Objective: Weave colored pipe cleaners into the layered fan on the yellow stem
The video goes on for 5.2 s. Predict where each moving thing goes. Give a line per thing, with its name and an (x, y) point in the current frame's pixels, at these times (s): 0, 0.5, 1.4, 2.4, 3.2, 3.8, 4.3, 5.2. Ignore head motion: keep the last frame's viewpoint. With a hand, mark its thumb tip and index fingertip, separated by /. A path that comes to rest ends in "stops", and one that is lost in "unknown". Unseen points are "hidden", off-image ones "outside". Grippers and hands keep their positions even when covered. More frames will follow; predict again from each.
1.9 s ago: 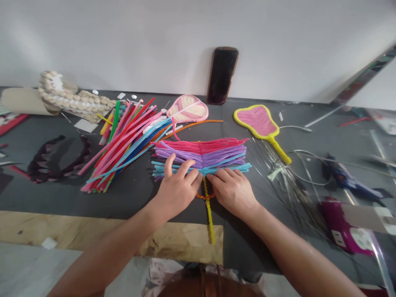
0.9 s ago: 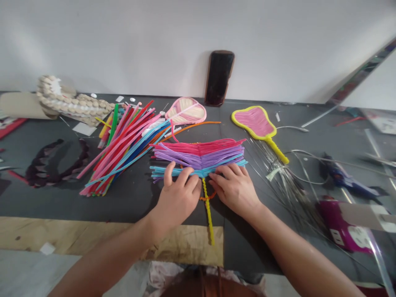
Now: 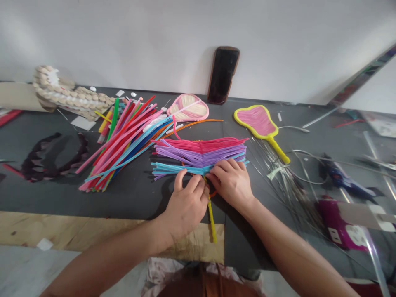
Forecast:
left hand: (206, 193)/(208, 188) (206, 194)/(206, 192) (198, 183)/(203, 177) (198, 182)/(204, 174) (199, 182)/(205, 174) (200, 183)/(205, 175) (201, 183)/(205, 177) (202, 184)/(204, 180)
right hand: (208, 172)/(213, 175) (209, 172)/(213, 175) (211, 174)/(211, 176) (216, 175)/(212, 170) (210, 176)/(207, 170) (213, 172)/(210, 168) stops

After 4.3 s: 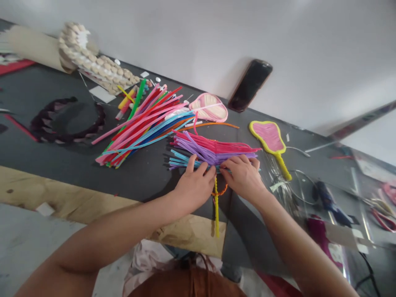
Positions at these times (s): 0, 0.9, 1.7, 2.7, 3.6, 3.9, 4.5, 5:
left hand: (212, 180)/(215, 176) (212, 181)/(213, 178) (213, 179)/(214, 175) (211, 180)/(214, 175) (206, 176)/(213, 172) (206, 176)/(213, 173) (204, 171)/(217, 166) (203, 171)/(215, 167)
right hand: (222, 168)/(221, 170) (225, 170)/(220, 169) (222, 166)/(221, 169) (231, 172)/(224, 165) (222, 181)/(219, 173) (221, 181)/(219, 173) (221, 175)/(219, 164) (217, 174)/(218, 164)

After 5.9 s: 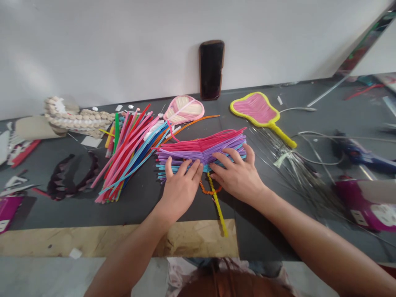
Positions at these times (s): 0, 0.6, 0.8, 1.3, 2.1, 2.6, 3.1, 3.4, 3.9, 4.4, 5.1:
light blue pipe cleaner: (138, 166) (138, 166) (138, 166) (138, 166) (135, 166) (137, 161) (238, 150) (232, 165) (237, 168) (228, 171) (227, 169)
left hand: (193, 176)/(205, 167) (195, 177)/(207, 167) (193, 177)/(207, 166) (170, 160)/(181, 152) (121, 175)/(125, 176) (105, 170)/(110, 170) (202, 163)/(198, 163) (230, 172)/(223, 160) (201, 176)/(201, 177) (202, 175)/(201, 175) (197, 173)/(199, 174)
right hand: (213, 171)/(212, 167) (212, 171)/(210, 163) (215, 167)/(211, 159) (264, 139)/(253, 137) (252, 162)/(242, 162) (258, 157)/(244, 156) (246, 179)/(242, 178) (247, 173)/(233, 172) (251, 164)/(244, 168) (237, 167)/(232, 171) (230, 174)/(223, 171)

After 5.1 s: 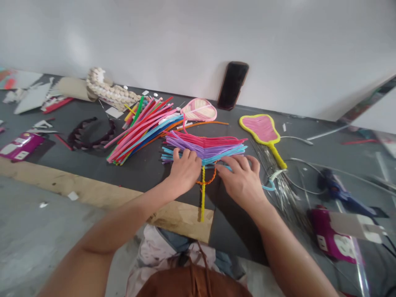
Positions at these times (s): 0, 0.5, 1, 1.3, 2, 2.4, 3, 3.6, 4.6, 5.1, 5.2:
light blue pipe cleaner: (220, 167) (212, 171) (206, 169) (206, 168) (206, 167) (207, 166) stops
left hand: (194, 163)/(196, 165) (171, 154)/(176, 157) (174, 159)/(172, 151) (200, 167)/(199, 166) (202, 163)/(199, 166) (200, 162)/(199, 165) (167, 172)/(167, 173) (184, 173)/(182, 163) (199, 161)/(198, 161) (199, 163)/(201, 164) (199, 162)/(200, 165)
right hand: (221, 171)/(216, 167) (216, 182)/(206, 181) (217, 170)/(215, 170) (214, 169)/(214, 171) (217, 166)/(217, 170) (222, 164)/(221, 165) (247, 177)/(248, 172) (241, 170)/(242, 164) (229, 167)/(224, 164) (223, 167)/(220, 167) (222, 166)/(219, 167)

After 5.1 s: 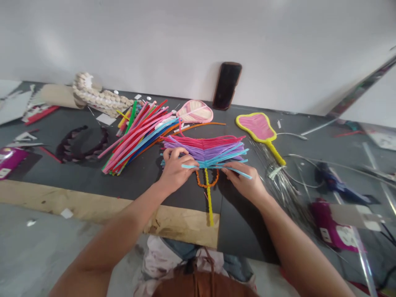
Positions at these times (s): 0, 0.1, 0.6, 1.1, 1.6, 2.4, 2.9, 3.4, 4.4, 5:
light blue pipe cleaner: (208, 166) (207, 167) (205, 167) (205, 167) (204, 165) (201, 161) (202, 162) (201, 162) (201, 167) (201, 166)
left hand: (200, 166)/(202, 167) (200, 166)/(201, 169) (198, 166)/(199, 169) (199, 166)/(198, 171) (199, 166)/(199, 171) (199, 165)/(198, 166) (199, 165)/(200, 169) (201, 164)/(199, 170) (193, 162)/(192, 167) (208, 193)/(208, 195)
right hand: (225, 169)/(221, 169) (224, 168)/(221, 169) (220, 169)/(215, 169) (213, 168)/(216, 171) (213, 168)/(214, 171) (206, 165)/(206, 168) (204, 165)/(205, 167) (204, 164)/(201, 160) (209, 167)/(206, 170) (208, 168)/(205, 170)

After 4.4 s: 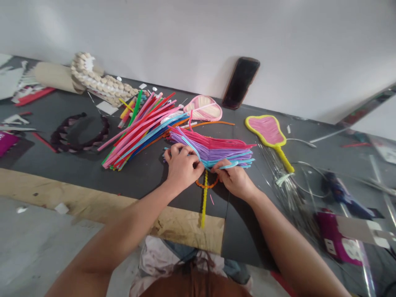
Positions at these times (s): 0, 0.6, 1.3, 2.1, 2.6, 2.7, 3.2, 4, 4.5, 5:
left hand: (199, 162)/(198, 167) (217, 197)/(217, 199) (197, 162)/(204, 166) (201, 165)/(208, 167) (199, 164)/(206, 166) (197, 163)/(203, 165) (192, 159)/(196, 163) (198, 172)/(208, 165) (199, 171)/(208, 166) (193, 171)/(206, 167)
right hand: (217, 168)/(214, 171) (216, 169)/(213, 171) (220, 164)/(217, 166) (220, 177)/(208, 162) (211, 178)/(212, 165) (211, 178)/(212, 165) (212, 178)/(212, 165) (222, 163)/(220, 166) (217, 163)/(217, 169) (231, 161)/(229, 167)

